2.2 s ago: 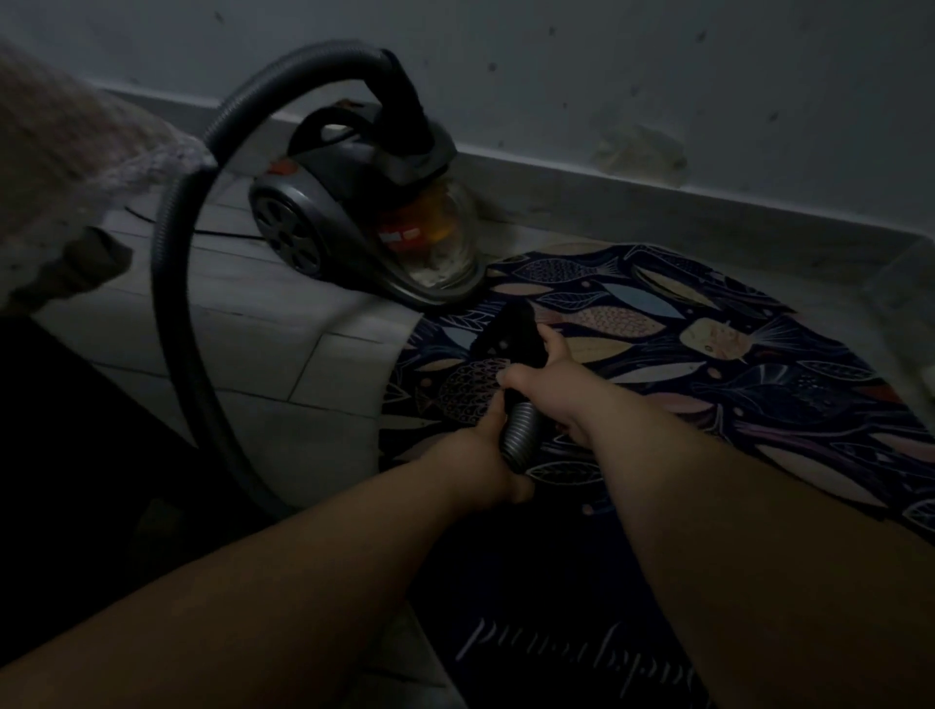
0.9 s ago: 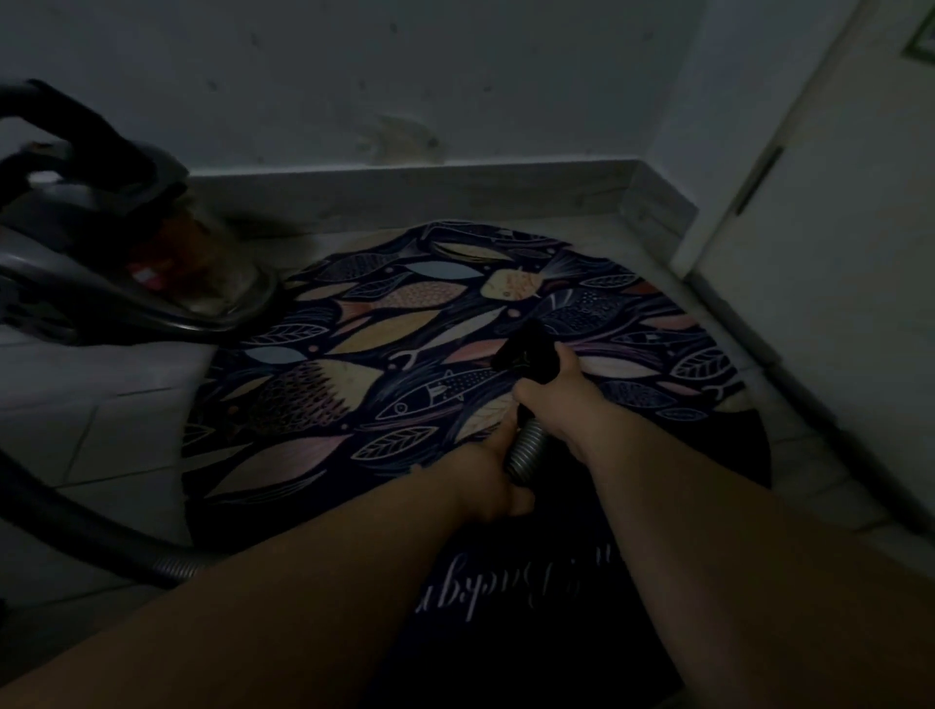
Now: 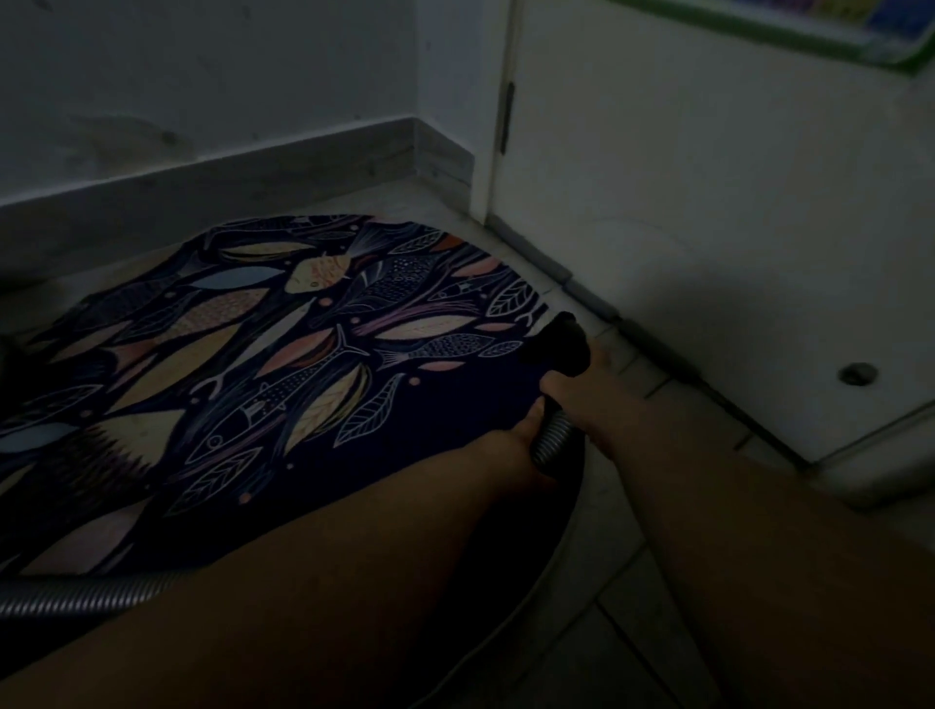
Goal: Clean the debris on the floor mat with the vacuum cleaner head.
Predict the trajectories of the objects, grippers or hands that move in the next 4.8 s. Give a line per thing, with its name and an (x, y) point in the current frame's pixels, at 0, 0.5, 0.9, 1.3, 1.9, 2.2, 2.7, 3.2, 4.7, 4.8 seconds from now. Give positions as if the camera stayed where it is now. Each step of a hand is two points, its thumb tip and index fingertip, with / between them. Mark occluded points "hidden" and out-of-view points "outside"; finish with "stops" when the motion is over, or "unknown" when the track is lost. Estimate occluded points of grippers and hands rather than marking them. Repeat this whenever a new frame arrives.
black vacuum nozzle with grey hose: (562, 351) (531, 361) (403, 395) (253, 442) (29, 530) outside outside outside (594, 486) (617, 494)
left hand: (556, 482)/(541, 390) (510, 502)/(492, 409) (399, 561)/(374, 445) (262, 635)/(230, 512) outside/(12, 611) outside outside outside (560, 677)/(549, 530) (572, 690)/(566, 536)
right hand: (540, 380)/(584, 341) (503, 397)/(552, 353) (378, 434)/(432, 362) (229, 493)/(293, 402) (8, 600)/(90, 465) outside/(9, 511) outside outside (562, 527)/(615, 459) (581, 536)/(632, 473)

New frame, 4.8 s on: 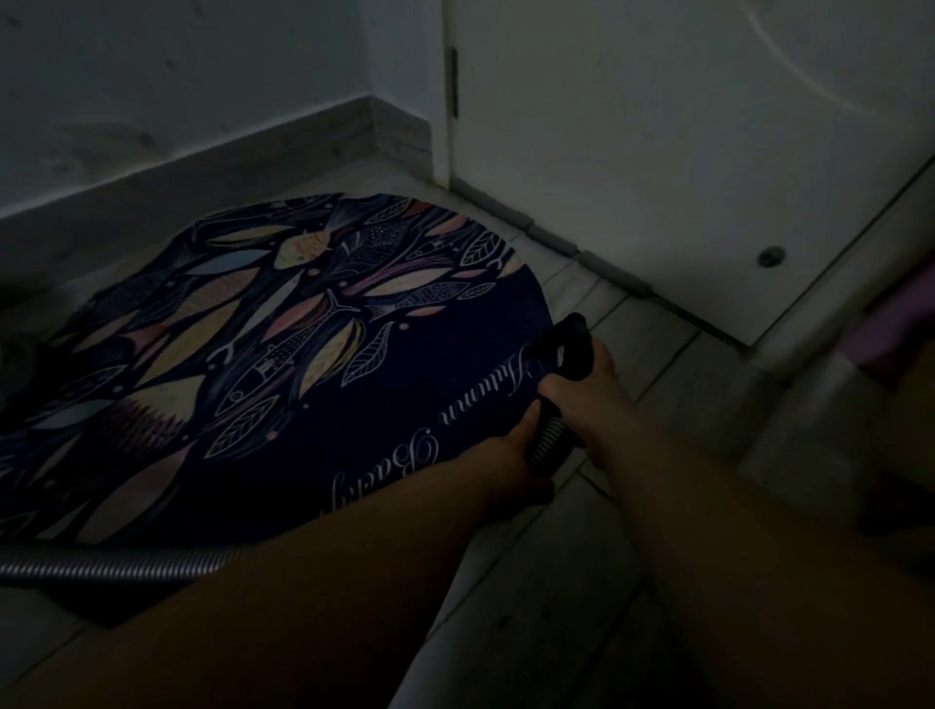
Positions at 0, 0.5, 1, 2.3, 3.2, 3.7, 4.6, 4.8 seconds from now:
black vacuum nozzle with grey hose: (568, 351) (570, 358) (437, 389) (21, 540) (328, 435) (489, 387) (345, 483) (229, 547)
left hand: (548, 487)/(534, 390) (545, 491)/(530, 398) (433, 535)/(405, 440) outside (362, 624)/(296, 506) (510, 554)/(458, 448) (351, 703)/(286, 592) outside/(170, 675)
right hand: (545, 387)/(583, 343) (538, 395)/(583, 344) (406, 428)/(461, 361) outside/(80, 486) (309, 490)/(361, 407) (469, 428)/(518, 366) (307, 556)/(377, 454) (177, 628)/(269, 499)

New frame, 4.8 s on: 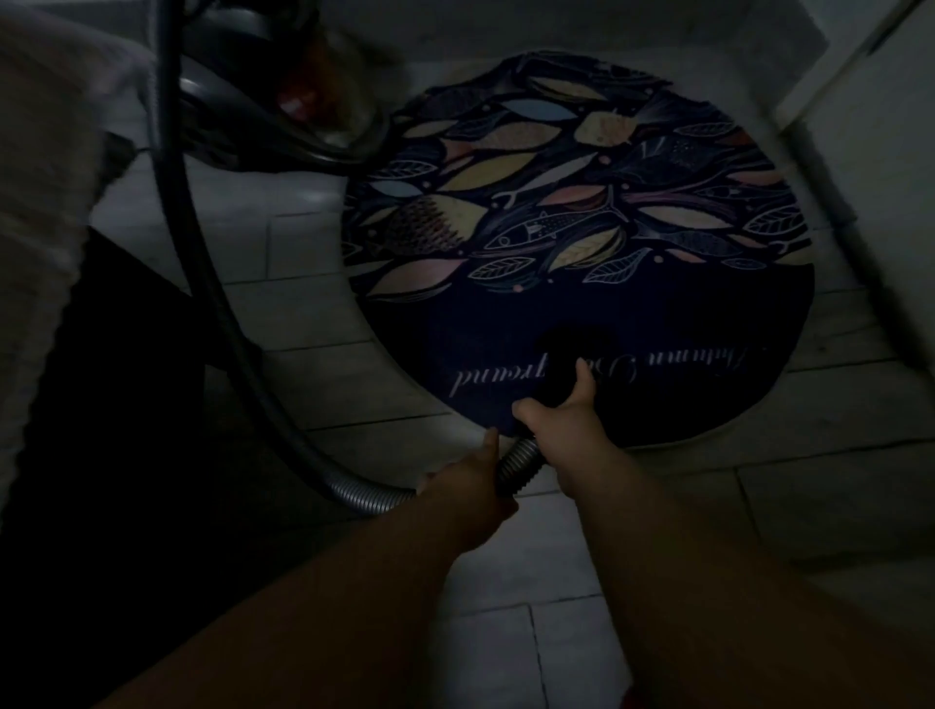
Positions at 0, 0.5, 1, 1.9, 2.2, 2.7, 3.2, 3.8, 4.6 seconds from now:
black vacuum nozzle with grey hose: (557, 376) (418, 377) (484, 393) (744, 427) (787, 436) (712, 444) (570, 429) (448, 419) (599, 127)
left hand: (517, 500)/(491, 418) (404, 513)/(370, 432) (479, 535)/(450, 438) (722, 566)/(689, 458) (753, 570)/(721, 464) (663, 566)/(628, 462) (508, 563)/(481, 457) (391, 563)/(367, 459) (510, 406)/(474, 287)
right hand: (519, 401)/(580, 359) (384, 411)/(441, 347) (458, 430)/(503, 365) (711, 453)/(756, 412) (742, 463)/(794, 423) (667, 464)/(736, 435) (522, 460)/(596, 424) (403, 454)/(481, 406) (497, 194)/(613, 158)

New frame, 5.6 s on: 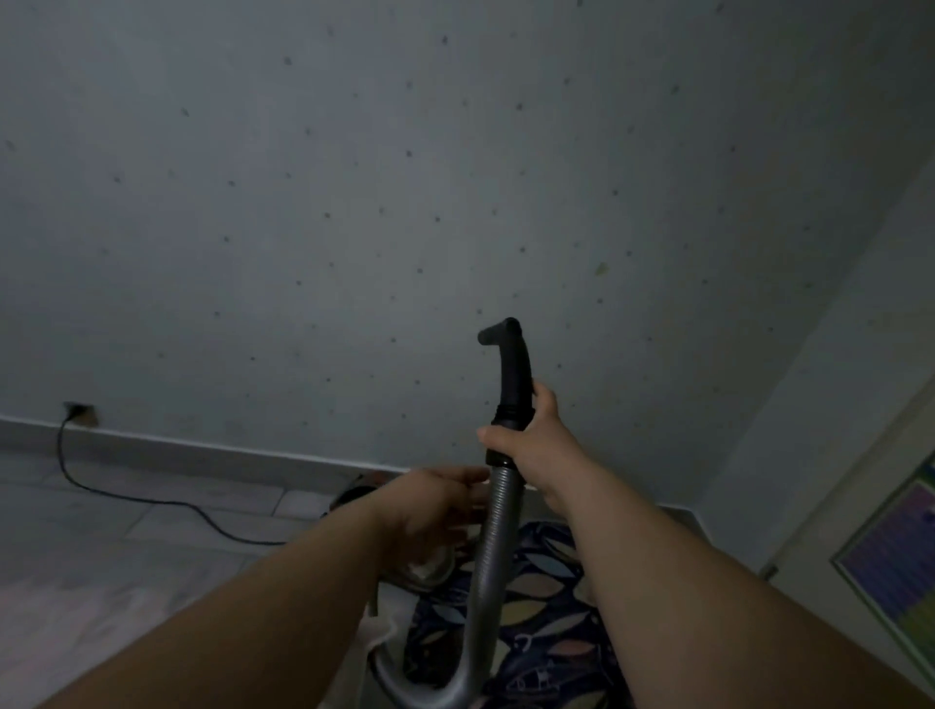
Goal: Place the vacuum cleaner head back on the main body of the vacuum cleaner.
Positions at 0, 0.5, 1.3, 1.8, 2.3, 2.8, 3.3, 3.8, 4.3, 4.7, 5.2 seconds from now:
black vacuum nozzle with grey hose: (514, 374) (451, 355) (346, 383) (354, 449) (347, 480) (347, 489) (346, 493) (338, 496) (285, 505) (263, 503) (275, 510)
grey and orange vacuum cleaner body: (409, 553) (409, 553) (409, 553) (409, 553) (409, 553) (409, 553) (409, 553) (398, 528) (358, 517) (317, 509) (310, 499)
left hand: (474, 510)/(495, 484) (436, 354)/(426, 365) (354, 383)/(353, 389) (351, 442)/(350, 444) (342, 475)/(345, 474) (340, 475)/(345, 484) (337, 480)/(343, 487) (330, 484)/(337, 490) (276, 496)/(286, 496) (254, 494)/(261, 493) (267, 499)/(278, 504)
right hand: (481, 432)/(524, 379) (454, 410)/(455, 349) (367, 397)/(360, 385) (383, 440)/(379, 429) (385, 464)/(373, 457) (382, 481)/(373, 476) (385, 480)/(371, 477) (368, 498)/(367, 481) (329, 488)/(320, 474) (296, 477)/(282, 467) (313, 473)/(297, 470)

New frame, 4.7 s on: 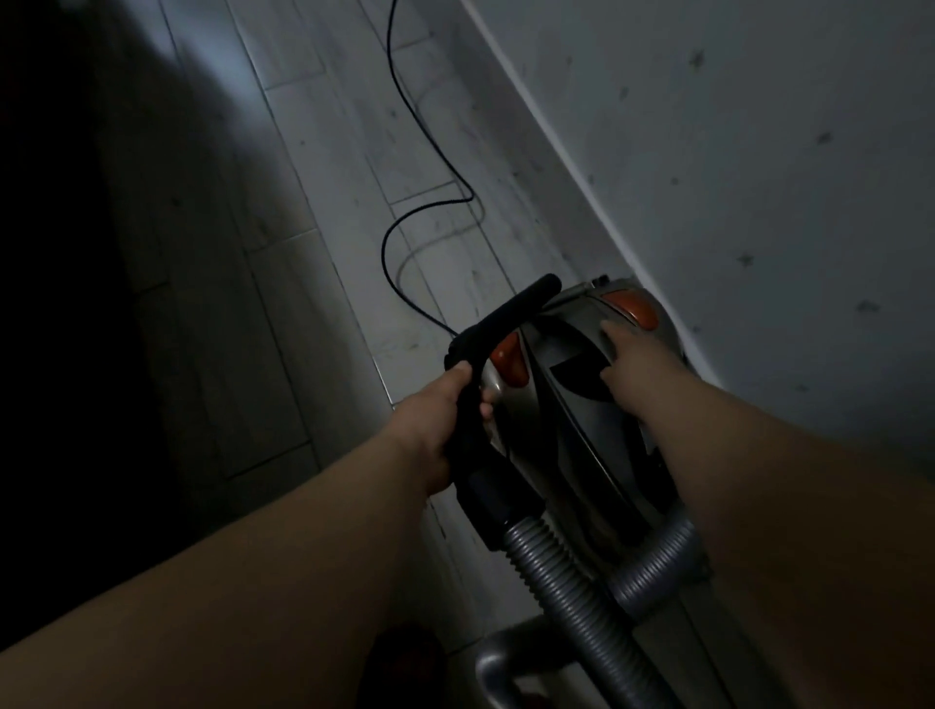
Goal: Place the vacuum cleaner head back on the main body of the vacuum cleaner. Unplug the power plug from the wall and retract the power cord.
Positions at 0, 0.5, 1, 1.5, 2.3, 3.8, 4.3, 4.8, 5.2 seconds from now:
black vacuum nozzle with grey hose: (469, 408) (461, 488) (455, 553) (503, 531) (513, 528) hidden hidden hidden hidden
left hand: (472, 367)/(488, 379) (468, 429)/(483, 458) (468, 483)/(484, 512) (511, 465)/(520, 480) (526, 408)/(484, 397) unknown
right hand: (603, 369)/(606, 314) (636, 418)/(617, 363) (623, 436)/(612, 370) (626, 430)/(619, 363) (629, 437)/(613, 348) unknown

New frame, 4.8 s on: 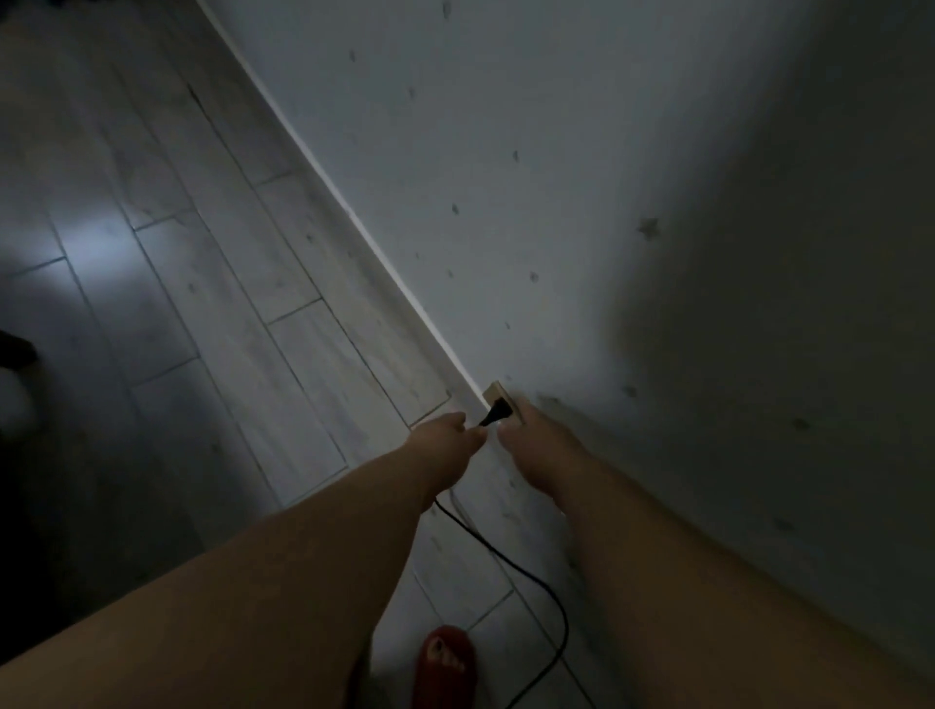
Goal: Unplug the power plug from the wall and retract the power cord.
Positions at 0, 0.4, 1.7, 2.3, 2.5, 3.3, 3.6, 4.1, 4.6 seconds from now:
black power plug with cord: (498, 411) (498, 411) (520, 441) outside outside outside outside outside outside
left hand: (487, 421)/(466, 413) (474, 431)/(456, 418) (491, 494)/(499, 490) outside outside outside outside outside outside
right hand: (502, 422)/(512, 395) (499, 428)/(498, 439) (494, 458)/(493, 442) outside outside outside outside outside outside

